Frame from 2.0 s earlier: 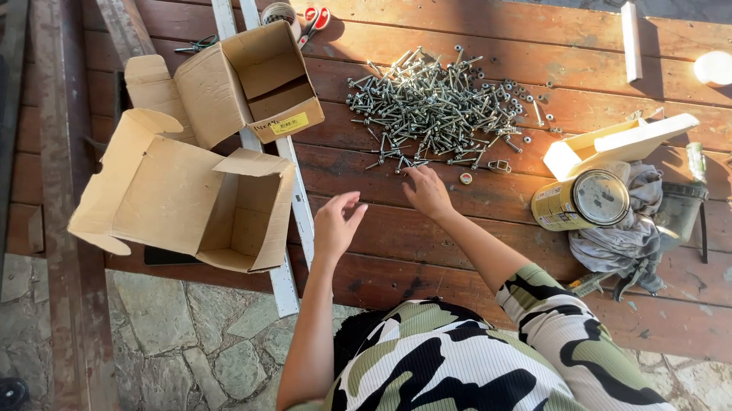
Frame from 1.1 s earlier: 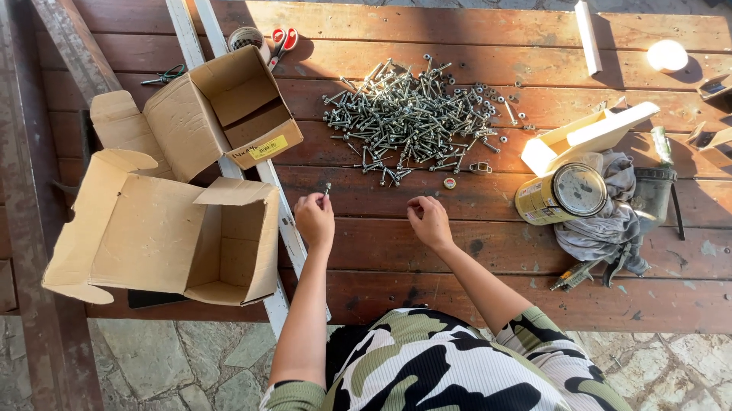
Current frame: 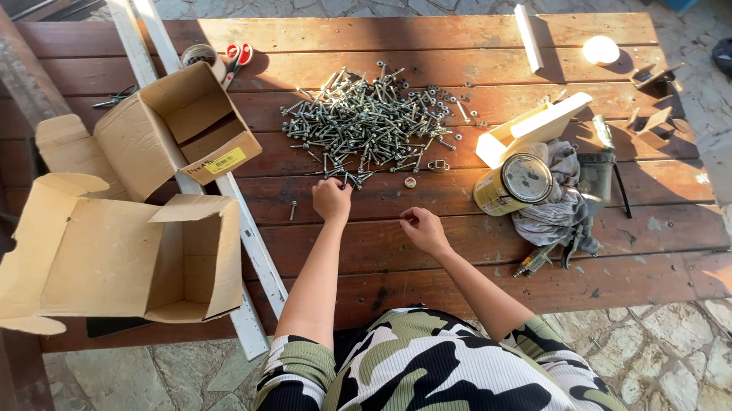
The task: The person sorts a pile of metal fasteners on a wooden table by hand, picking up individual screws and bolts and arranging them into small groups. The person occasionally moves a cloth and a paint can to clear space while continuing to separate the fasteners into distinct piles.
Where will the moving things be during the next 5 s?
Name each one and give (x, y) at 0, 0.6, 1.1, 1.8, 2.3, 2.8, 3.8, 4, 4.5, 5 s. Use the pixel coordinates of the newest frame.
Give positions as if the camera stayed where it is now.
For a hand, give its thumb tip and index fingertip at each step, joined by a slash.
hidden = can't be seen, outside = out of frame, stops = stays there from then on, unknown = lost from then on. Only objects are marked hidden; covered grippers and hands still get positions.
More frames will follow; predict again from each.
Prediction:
yellow paint can: (512, 185) (512, 185) (512, 185) (512, 185) (517, 182) (546, 192) (667, 249) stops
short silver screw: (345, 180) (294, 231) (296, 221) stops
short silver screw: hidden hidden (365, 170) (392, 226) (307, 220) (309, 227) stops
long silver bolt: hidden hidden hidden hidden hidden hidden hidden hidden (401, 168) (400, 185)
left hand: (349, 187)/(340, 187) (301, 232)/(293, 230) (334, 236)/(321, 227) (393, 234)/(391, 227) (309, 226)/(305, 219) (403, 201)/(398, 190) (423, 196)/(422, 180) (423, 190)/(415, 185) (401, 245)/(394, 230) (406, 242)/(402, 229)
right hand: (402, 223)/(402, 218) (379, 202)/(380, 195) (369, 183)/(367, 178) (393, 228)/(394, 220) (506, 161)/(549, 143) (558, 190)/(597, 161) (652, 201)/(710, 205) (504, 183)/(525, 161) (412, 173)/(410, 164) (411, 189)/(410, 181)

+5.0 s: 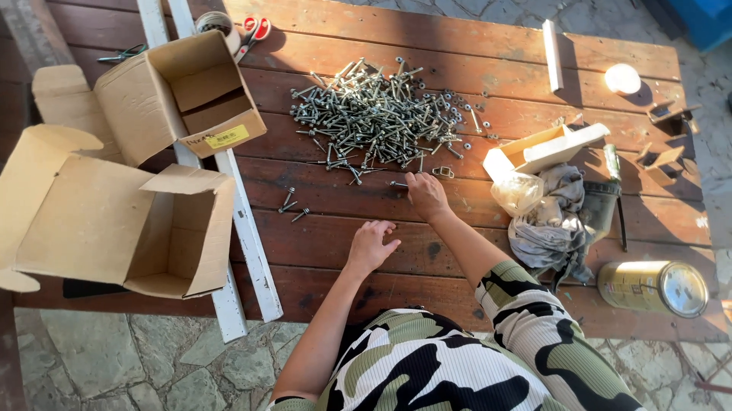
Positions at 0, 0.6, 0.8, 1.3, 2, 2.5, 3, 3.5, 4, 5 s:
crumpled clear plastic bag: (516, 192) (516, 192) (516, 192) (516, 192) (516, 192) (516, 192) (516, 192) (502, 193) (539, 184) (629, 229)
small white open carton: (538, 153) (538, 153) (538, 153) (538, 153) (538, 153) (538, 153) (538, 153) (538, 153) (574, 134) (568, 144)
long silver bolt: (399, 185) (469, 202) stops
long silver bolt: (421, 162) (421, 162) (421, 162) (425, 163) (478, 200) stops
left hand: (398, 243)/(395, 229) (390, 245)/(387, 229) (387, 240)/(383, 223) (382, 242)/(378, 226) (393, 244)/(391, 230) (406, 239)/(404, 225) (405, 230)/(402, 216) (406, 230)/(403, 217) (400, 235)/(398, 222) (382, 242)/(380, 229)
right hand: (410, 190)/(410, 182) (472, 212)/(476, 210) (458, 187)/(465, 185) (421, 173)/(427, 172) (481, 211)/(485, 207) (422, 205)/(418, 196) (699, 206)/(725, 202) (500, 183)/(555, 164) (551, 167)/(564, 167) (493, 160)/(492, 152)

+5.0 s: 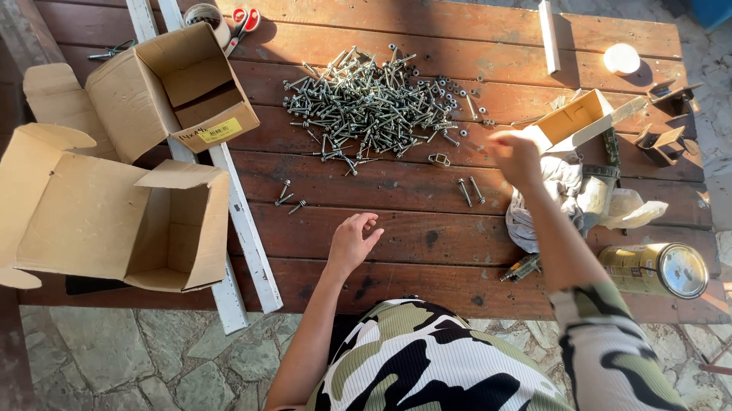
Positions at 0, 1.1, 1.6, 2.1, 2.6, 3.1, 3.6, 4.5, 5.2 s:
long silver bolt: (477, 190) (471, 185) (470, 188) (483, 208) stops
long silver bolt: hidden (409, 155) (409, 155) (409, 155) (414, 153) (457, 193) (486, 203) stops
left hand: (380, 233)/(378, 220) (386, 236)/(384, 223) (384, 240)/(382, 227) (401, 191)/(395, 186) (410, 170)/(405, 167) (447, 213)/(444, 207) (388, 169)/(386, 161) (389, 155)/(384, 153) (398, 179)/(395, 181)
right hand: (492, 147)/(491, 139) (463, 199)/(469, 190) (455, 199)/(463, 188) (475, 206)/(483, 197) (468, 218)/(473, 208) (447, 198)/(448, 196) (480, 209)/(487, 209) stops

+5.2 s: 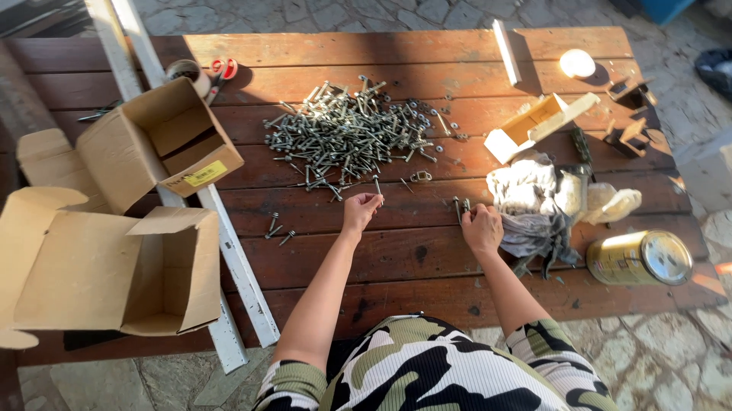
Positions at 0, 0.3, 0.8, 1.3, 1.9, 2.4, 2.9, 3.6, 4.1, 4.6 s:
long silver bolt: (377, 186) (369, 189) (394, 213) (471, 211) stops
long silver bolt: hidden hidden hidden hidden hidden hidden (289, 154) (333, 204) (345, 232) (303, 235)
left hand: (383, 197)/(381, 199) (377, 203)/(373, 201) (394, 225)/(391, 222) (357, 214)/(355, 212) (322, 167)/(316, 159) (325, 174)/(318, 171) (303, 161)/(300, 156) (336, 217)/(331, 214) (348, 242)/(344, 237) (302, 243)/(299, 242)
right hand: (466, 212)/(471, 215) (433, 201)/(436, 194) (391, 217)/(393, 212) (469, 212)/(474, 213) (471, 218)/(472, 215) (462, 225)/(464, 220) (470, 209)/(469, 205) (419, 238)/(417, 231) (474, 228)/(473, 221) (472, 226)/(471, 219)

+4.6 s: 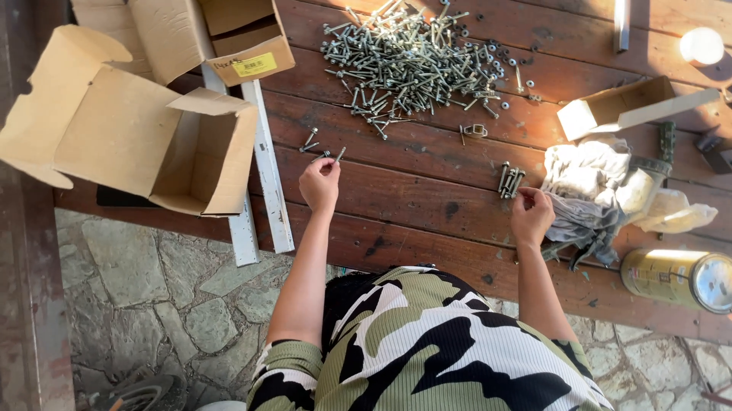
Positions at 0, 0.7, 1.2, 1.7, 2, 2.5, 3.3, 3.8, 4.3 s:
long silver bolt: (340, 156) (363, 143) (448, 160) (519, 175) hidden hidden hidden hidden hidden
left hand: (337, 164)/(334, 163) (368, 151)/(366, 147) (444, 204)/(446, 188) (410, 199)/(410, 187) (391, 192)/(389, 181) (382, 196)/(380, 185) (412, 202)/(412, 191) stops
right hand: (518, 194)/(520, 188) (491, 175)/(492, 167) (491, 186)/(496, 179) (516, 168)/(525, 166) (470, 111)/(472, 109) (453, 114)/(458, 111) (520, 190)/(527, 188) (515, 189)/(525, 188) (500, 182)/(502, 179)

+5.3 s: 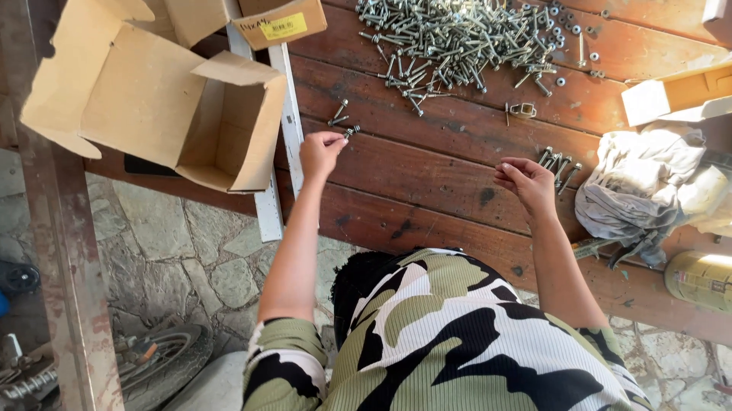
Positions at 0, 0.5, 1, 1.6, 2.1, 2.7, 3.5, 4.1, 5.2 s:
long silver bolt: (562, 170) (562, 170) (562, 170) (562, 170) (562, 170) (547, 180) (554, 170) (551, 175) (561, 174)
long silver bolt: (568, 177) (568, 177) (568, 177) (560, 173) (562, 171) (554, 174) (556, 175) (557, 176) (567, 178)
silver hex-head screw: (347, 135) (327, 120) (422, 138) (425, 162) (422, 165) stops
left hand: (349, 139)/(347, 135) (327, 117)/(325, 114) (424, 138)/(422, 134) (421, 168)/(420, 166) (447, 159)/(442, 153) (477, 175)/(477, 165) (499, 174)/(496, 165) (506, 180)/(502, 167) (505, 180)/(503, 169)
right hand: (504, 165)/(504, 160) (499, 171)/(497, 167) (499, 175)/(503, 168) (549, 176)/(562, 176) (553, 175)/(558, 173) (556, 187)/(553, 182) (536, 180)/(545, 178) (551, 182)/(558, 178) (574, 179)/(586, 171)

